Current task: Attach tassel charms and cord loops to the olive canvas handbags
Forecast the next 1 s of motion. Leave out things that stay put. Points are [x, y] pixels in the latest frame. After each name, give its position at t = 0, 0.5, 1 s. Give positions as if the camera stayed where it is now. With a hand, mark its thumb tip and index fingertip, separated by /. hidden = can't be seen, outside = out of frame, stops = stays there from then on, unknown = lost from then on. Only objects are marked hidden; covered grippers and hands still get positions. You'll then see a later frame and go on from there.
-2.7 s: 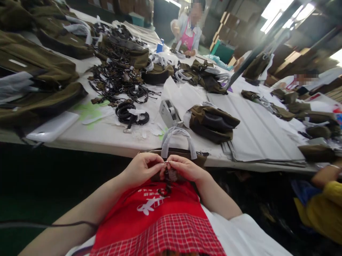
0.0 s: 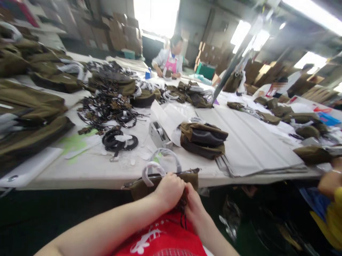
olive canvas handbag: [155, 189] [160, 183] [164, 196]
left hand: [181, 187]/[181, 190] [181, 185]/[175, 184] [180, 182]/[175, 186]

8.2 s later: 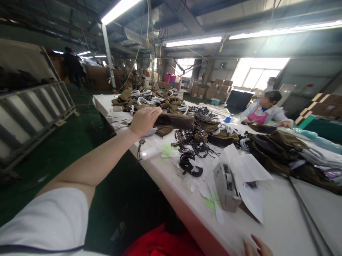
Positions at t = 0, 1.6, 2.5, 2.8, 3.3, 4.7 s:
olive canvas handbag: [172, 121] [158, 124] stops
left hand: [159, 117]/[163, 113] [181, 170]/[178, 154] [212, 223]/[220, 218] unknown

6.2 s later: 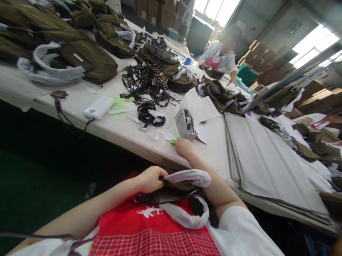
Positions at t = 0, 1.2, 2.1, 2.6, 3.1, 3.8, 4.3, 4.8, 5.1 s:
olive canvas handbag: [174, 191] [176, 178] [177, 181] [181, 183] [178, 184] [177, 187] [176, 186] [175, 185] [175, 192]
small green sticker: hidden hidden hidden hidden [159, 124] [197, 157] hidden hidden hidden
left hand: [162, 186]/[170, 186] [174, 167]/[174, 167] [179, 165]/[178, 164] [183, 172]/[182, 171] [181, 166]/[179, 166] [181, 167]/[180, 165] [182, 168]/[181, 166] [183, 168]/[183, 166] [179, 169]/[179, 167]
right hand: [177, 145]/[177, 146] [200, 160]/[198, 158] [175, 172]/[175, 176] unknown

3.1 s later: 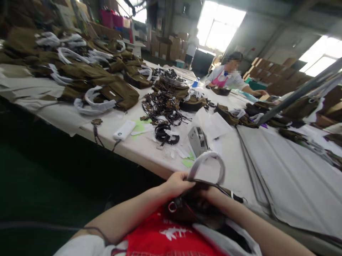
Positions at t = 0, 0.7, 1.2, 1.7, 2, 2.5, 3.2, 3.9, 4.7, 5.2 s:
olive canvas handbag: [198, 205] [197, 209] [195, 207] [195, 206] [196, 214] [206, 207] [194, 200] [197, 196] [199, 199] [199, 200]
small green sticker: [174, 142] [215, 175] hidden hidden hidden hidden hidden hidden hidden hidden
small white paper strip: hidden hidden hidden hidden hidden hidden [173, 156] [200, 165] [187, 172] [191, 178]
left hand: [200, 185]/[198, 184] [200, 185]/[198, 183] [201, 186]/[199, 184] [202, 187]/[201, 184] [198, 188]/[197, 186] [194, 195]/[201, 193] [185, 182]/[187, 183] [186, 173]/[187, 176] [191, 181]/[194, 181] [190, 175]/[191, 181]
right hand: [196, 193]/[196, 193] [198, 188]/[194, 186] [200, 188]/[197, 191] [199, 193]/[195, 196] [188, 207]/[186, 213] [204, 192]/[212, 202] [172, 162]/[175, 161] [204, 169]/[203, 175] [190, 172]/[188, 177] [196, 185]/[196, 191]

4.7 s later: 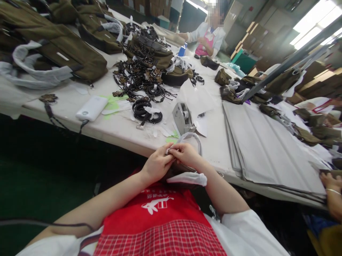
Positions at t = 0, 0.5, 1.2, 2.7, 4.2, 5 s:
olive canvas handbag: [181, 174] [180, 175] [178, 173] [173, 169] [182, 175] [175, 178]
coiled black strap: hidden hidden hidden [143, 106] [174, 137] [170, 139]
left hand: [173, 159]/[176, 158] [171, 153]/[174, 159] [170, 153]/[173, 157] [177, 142]/[175, 147] [168, 149]/[172, 147] [166, 149]/[170, 144]
right hand: [171, 150]/[170, 155] [178, 163]/[177, 168] [177, 163]/[176, 169] [180, 156]/[179, 161] [173, 156]/[174, 162] [164, 161]/[162, 165]

